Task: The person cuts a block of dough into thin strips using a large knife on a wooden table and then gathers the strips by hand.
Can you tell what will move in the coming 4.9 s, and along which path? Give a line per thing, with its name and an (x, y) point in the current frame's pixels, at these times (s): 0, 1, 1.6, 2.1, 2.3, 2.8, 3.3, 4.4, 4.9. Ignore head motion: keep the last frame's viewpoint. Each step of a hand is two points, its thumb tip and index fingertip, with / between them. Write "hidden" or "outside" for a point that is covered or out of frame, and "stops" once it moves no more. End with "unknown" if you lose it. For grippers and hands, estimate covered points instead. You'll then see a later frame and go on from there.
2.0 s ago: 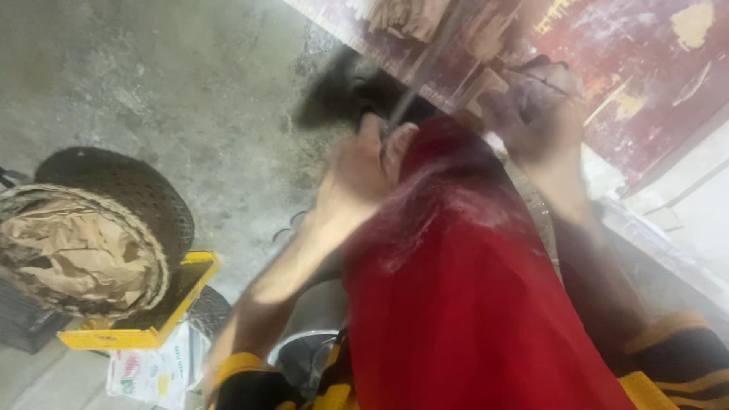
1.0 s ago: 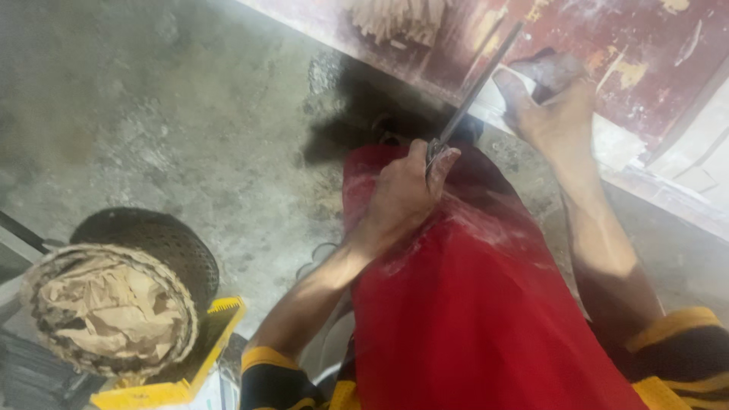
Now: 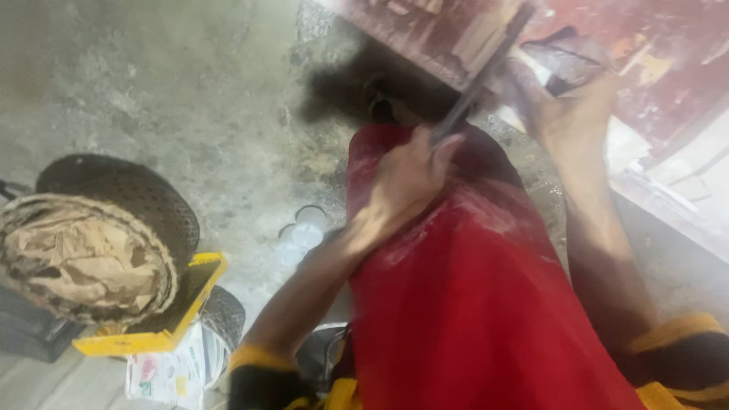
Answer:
large knife: (478, 82) (493, 70) (496, 63) (501, 55) (489, 77) (503, 54) (508, 53) (490, 74) (483, 91)
left hand: (457, 137)/(440, 149) (467, 134)/(441, 142) (478, 112)/(453, 124) (485, 102)/(460, 122) (460, 143)/(438, 153) (484, 106)/(456, 119) (478, 114)/(451, 131) (457, 148)/(432, 158) (462, 139)/(439, 153)

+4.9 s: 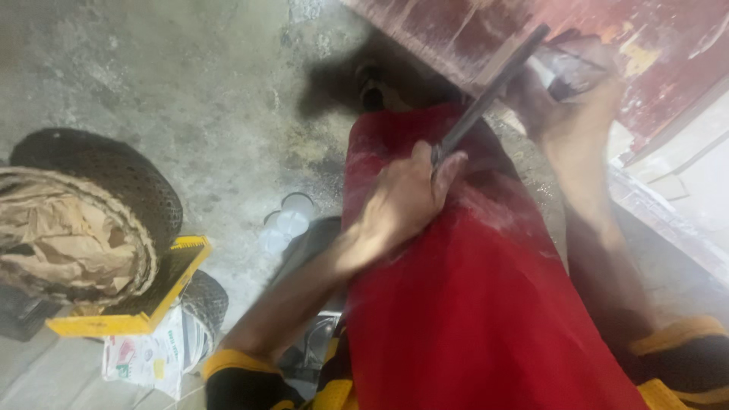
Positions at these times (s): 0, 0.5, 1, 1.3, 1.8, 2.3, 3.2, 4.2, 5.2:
large knife: (485, 99) (494, 105) (487, 83) (490, 100) (491, 93) (510, 63) (427, 4) outside outside
pile of dough strips: (501, 57) (501, 57) (501, 57) (501, 57) (501, 57) (501, 57) (501, 57) (501, 57) (551, 46)
left hand: (464, 147)/(440, 159) (451, 169)/(429, 180) (464, 138)/(439, 149) (456, 167)/(432, 179) (455, 162)/(433, 174) (480, 128)/(450, 133) (375, 46)/(364, 30) (337, 44)/(278, 24) outside
right hand: (521, 67)/(529, 60) (519, 75)/(525, 60) (512, 72)/(518, 53) (519, 73)/(521, 61) (523, 81)/(527, 68) (517, 76)/(524, 72) (434, 100)/(493, 38) (459, 62)/(470, 4) outside/(522, 7)

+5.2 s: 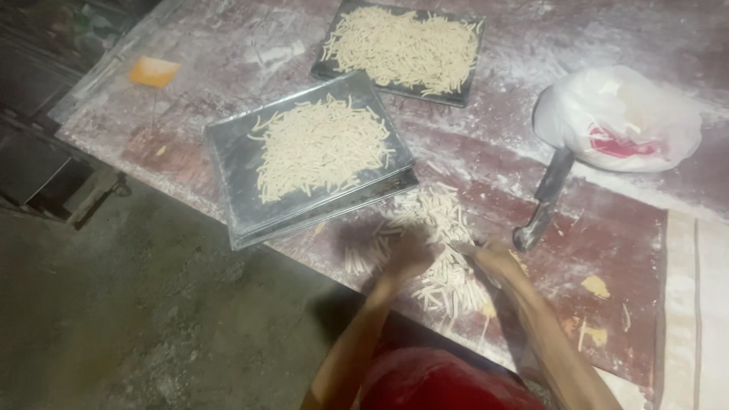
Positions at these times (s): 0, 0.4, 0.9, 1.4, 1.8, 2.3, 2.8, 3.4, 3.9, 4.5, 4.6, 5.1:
pile of dough strips: (435, 246) (437, 239) (460, 242) (444, 217) (450, 218) (465, 219) (463, 220) (447, 222) (473, 220) (468, 221) (467, 222) (461, 213)
left hand: (449, 251)/(435, 231) (453, 244)/(452, 236) (452, 225)/(456, 233) (450, 219)/(446, 214) (458, 222)/(454, 219) (461, 224)/(457, 211) (440, 213)/(437, 204) (444, 229)/(436, 221) (467, 210)/(467, 194) (429, 234)/(424, 228) (438, 235)/(431, 228) (463, 237)/(450, 232)
right hand: (456, 247)/(462, 256) (462, 242)/(466, 249) (463, 239)/(464, 227) (465, 220)/(465, 219) (474, 220)/(472, 224) (468, 234)/(475, 242) (471, 225)/(470, 232) (440, 215)/(448, 206) (491, 201)/(497, 198) (514, 237)/(509, 229) (507, 249)/(507, 242) (501, 246)/(502, 249)

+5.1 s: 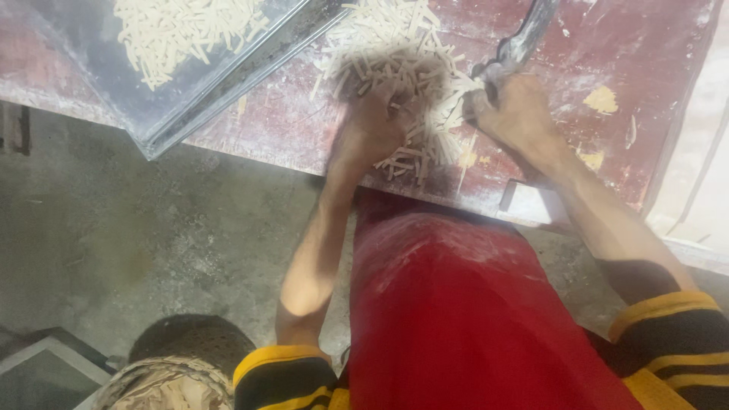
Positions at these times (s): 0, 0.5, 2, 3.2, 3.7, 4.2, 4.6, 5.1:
pile of dough strips: (406, 82) (400, 76) (404, 79) (420, 85) (429, 91) (418, 88) (418, 86) (433, 96)
left hand: (424, 105)/(408, 99) (439, 85)/(437, 77) (415, 92)/(400, 57) (399, 112)/(388, 101) (425, 58)/(438, 53) (389, 93)/(396, 73) (470, 91)/(467, 87) (438, 95)/(430, 107)
right hand: (479, 99)/(480, 104) (446, 98)/(449, 98) (434, 82)/(429, 80) (457, 64)/(473, 43) (460, 44)/(463, 47) (475, 57)/(464, 62) (482, 72)/(466, 68) (497, 62)/(492, 62)

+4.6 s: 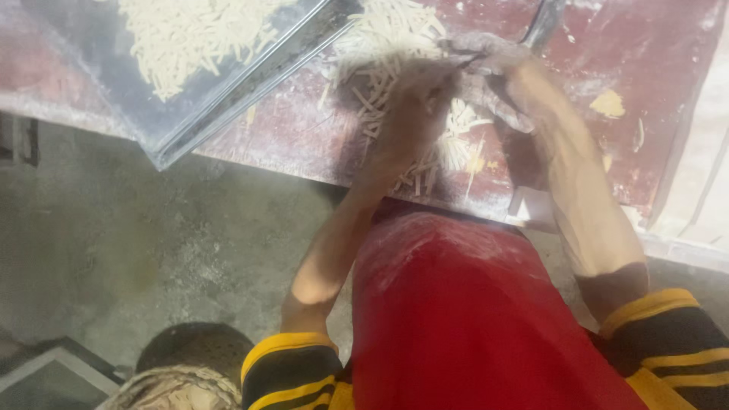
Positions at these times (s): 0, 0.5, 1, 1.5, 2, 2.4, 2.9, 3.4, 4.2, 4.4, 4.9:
pile of dough strips: (410, 84) (425, 94) (415, 88) (402, 85) (405, 82) (414, 86) (414, 87) (401, 80) (410, 87) (422, 87) (410, 87)
left hand: (461, 87)/(458, 84) (430, 93)/(423, 105) (419, 91)/(414, 99) (395, 89)/(399, 93) (426, 88)/(421, 79) (423, 84)/(419, 84) (425, 94)/(423, 86) (423, 98)/(419, 97) (384, 89)/(384, 81) (420, 66)/(413, 59) (411, 73)/(411, 77)
right hand: (472, 68)/(456, 65) (485, 57)/(480, 57) (467, 70)/(462, 76) (449, 73)/(447, 76) (425, 85)/(425, 79) (427, 95)/(438, 90) (450, 86)/(452, 73) (432, 99)/(432, 71) (432, 56)/(426, 45) (436, 57)/(435, 46) (431, 83)/(432, 88)

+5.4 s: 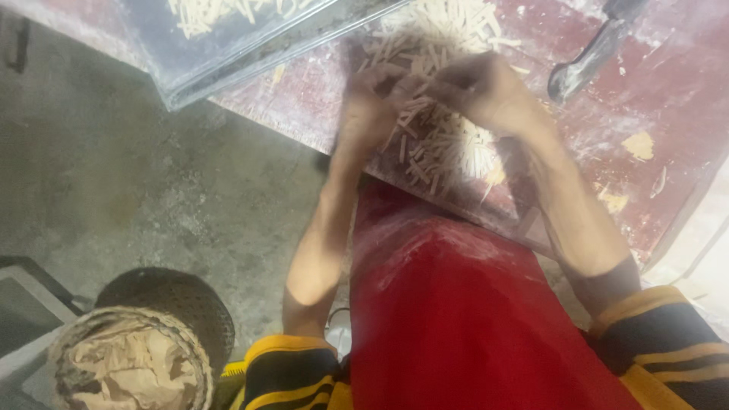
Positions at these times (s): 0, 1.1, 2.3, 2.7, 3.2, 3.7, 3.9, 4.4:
pile of dough strips: (442, 87) (485, 96) (490, 99) (492, 104) (478, 97) (477, 89) (470, 92) (486, 88)
left hand: (408, 82)/(406, 80) (487, 63)/(486, 60) (490, 52)/(482, 41) (456, 68)/(471, 67) (453, 178)/(437, 156) (464, 129)/(482, 102) (444, 90)/(450, 82) (479, 115)/(477, 102)
right hand: (438, 91)/(437, 93) (538, 46)/(531, 38) (561, 45)/(555, 27) (570, 65)/(580, 49) (498, 140)/(523, 119) (531, 117)/(537, 100) (539, 113)/(533, 115) (513, 125)/(514, 116)

